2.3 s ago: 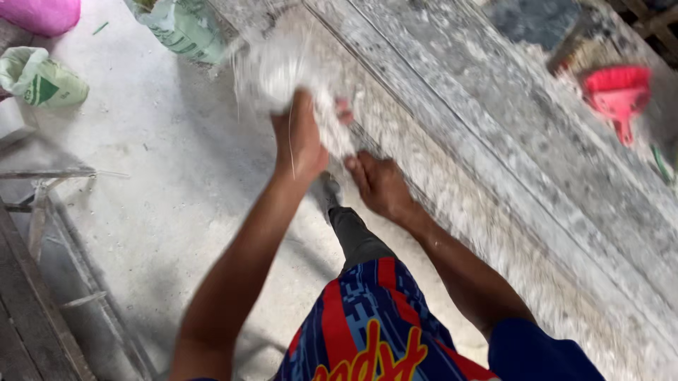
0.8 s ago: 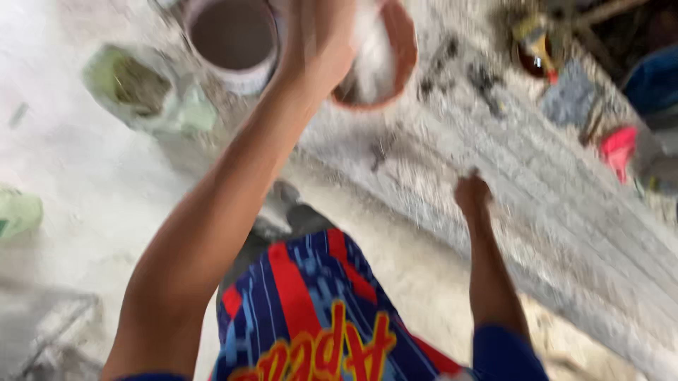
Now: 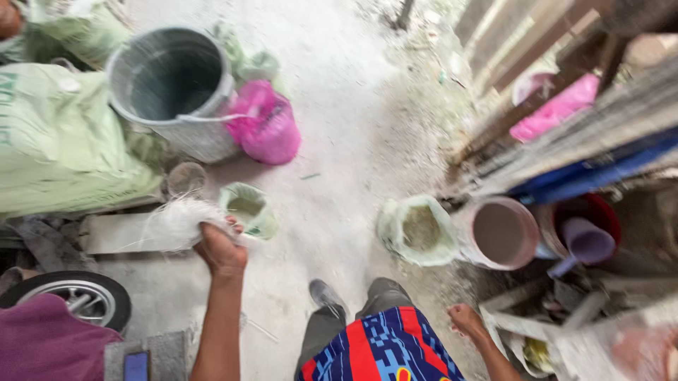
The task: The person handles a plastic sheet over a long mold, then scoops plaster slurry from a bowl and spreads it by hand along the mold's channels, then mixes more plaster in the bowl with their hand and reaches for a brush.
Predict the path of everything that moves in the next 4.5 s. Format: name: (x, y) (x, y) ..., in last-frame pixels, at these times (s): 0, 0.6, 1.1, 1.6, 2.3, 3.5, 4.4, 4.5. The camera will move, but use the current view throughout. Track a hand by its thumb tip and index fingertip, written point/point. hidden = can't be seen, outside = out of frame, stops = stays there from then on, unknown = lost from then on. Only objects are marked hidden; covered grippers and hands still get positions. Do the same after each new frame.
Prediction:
bundle of white fiber strands: (186, 223) outside hidden hidden hidden hidden hidden hidden
white plastic scoop container: hidden hidden hidden hidden hidden (586, 348) (631, 361) outside
left hand: (205, 210)/(207, 207) (17, 54)/outside (181, 84)/(165, 62) outside/(94, 12) (210, 221)/(191, 221) (489, 347)/(483, 326) outside/(457, 370) outside/(464, 376)
right hand: (438, 300)/(441, 310) (358, 198)/(363, 208) (302, 107)/(312, 113) (136, 30)/(137, 7) (357, 186)/(369, 182) (588, 369)/(601, 347) (659, 378)/(641, 342) outside

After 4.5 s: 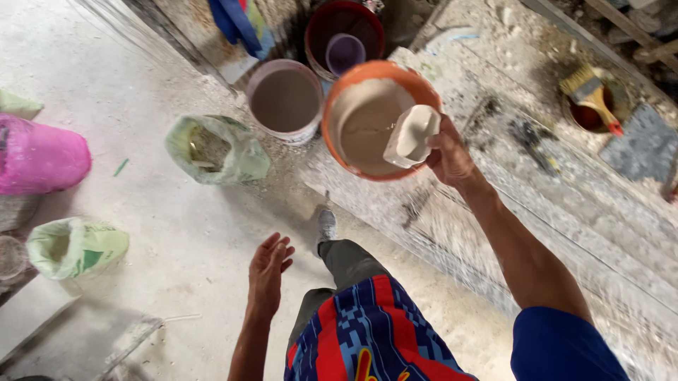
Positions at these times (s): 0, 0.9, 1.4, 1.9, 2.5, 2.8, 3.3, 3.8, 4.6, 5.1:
white plastic scoop container: (412, 135) (451, 185) (515, 227) (607, 290) outside outside outside outside outside (655, 300)
left hand: (282, 247)/(280, 235) (377, 336)/(369, 318) (447, 360)/(435, 340) outside outside outside outside outside outside outside
right hand: (430, 140)/(421, 112) (457, 185)/(473, 167) (522, 228)/(539, 209) (614, 292)/(634, 272) outside outside outside outside outside (644, 307)/(670, 286)

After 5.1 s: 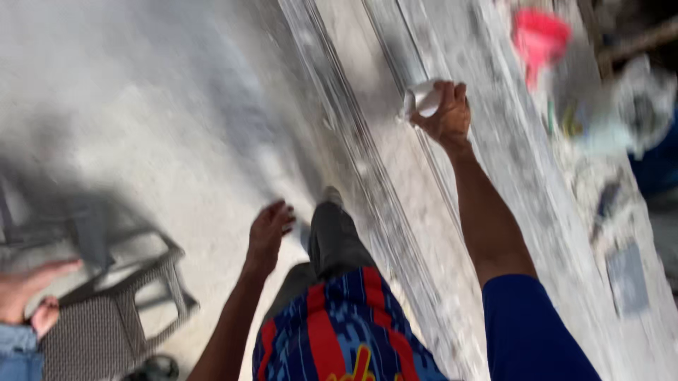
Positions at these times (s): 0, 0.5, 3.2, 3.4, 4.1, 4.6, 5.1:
white plastic scoop container: (423, 101) outside outside outside outside outside outside
left hand: (284, 211)/(284, 203) (191, 84)/(194, 87) outside outside outside outside outside
right hand: (411, 108)/(440, 83) outside outside outside outside outside outside

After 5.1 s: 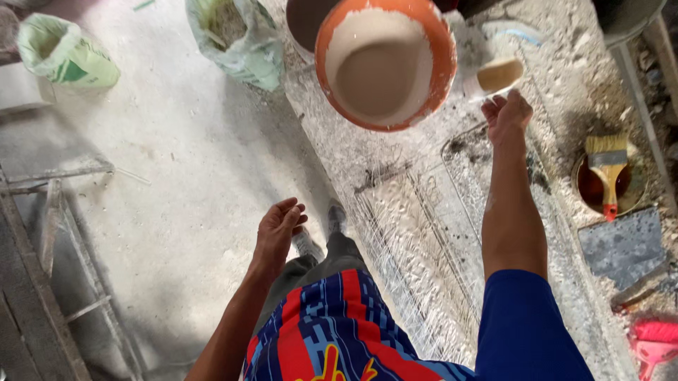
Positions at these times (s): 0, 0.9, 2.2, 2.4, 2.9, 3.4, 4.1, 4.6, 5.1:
left hand: (295, 209)/(297, 200) (336, 234)/(333, 226) outside outside outside outside outside outside outside
right hand: (513, 76)/(507, 77) (359, 221)/(366, 182) (449, 372)/(456, 331) outside/(475, 370) outside outside outside outside outside

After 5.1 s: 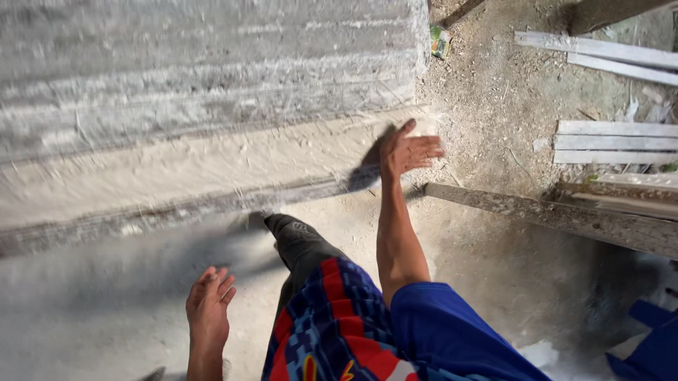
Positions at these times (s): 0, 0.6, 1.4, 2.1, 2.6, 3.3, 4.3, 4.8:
left hand: (213, 278)/(214, 272) (116, 256)/(119, 252) (2, 304)/(19, 295) outside outside outside outside outside
right hand: (413, 119)/(443, 138) (402, 117)/(436, 124) (312, 123)/(354, 137) (15, 155)/(86, 171) outside outside outside outside

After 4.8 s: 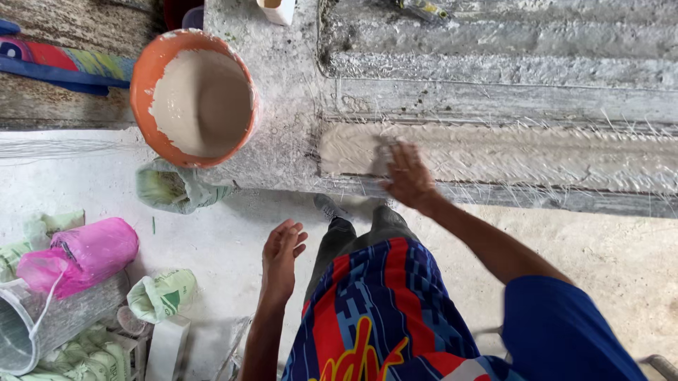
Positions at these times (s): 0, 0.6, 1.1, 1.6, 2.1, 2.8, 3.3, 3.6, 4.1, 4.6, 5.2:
left hand: (292, 230)/(293, 221) (315, 197)/(312, 188) (302, 208)/(300, 201) (319, 203)/(313, 194) (339, 191)/(325, 169) (337, 189)/(338, 172) (334, 178)/(334, 170) (340, 193)/(338, 180) (339, 184)/(332, 183) (323, 188)/(334, 183) (401, 208)/(417, 184)
right hand: (377, 183)/(384, 150) (438, 113)/(443, 123) (398, 116)/(404, 128) (394, 96)/(400, 92) (398, 156)/(401, 159) (332, 208)/(339, 198) (337, 202)/(340, 192) (343, 208)/(350, 201) (337, 218)/(344, 203) (351, 206)/(357, 189) (360, 238)/(371, 221)

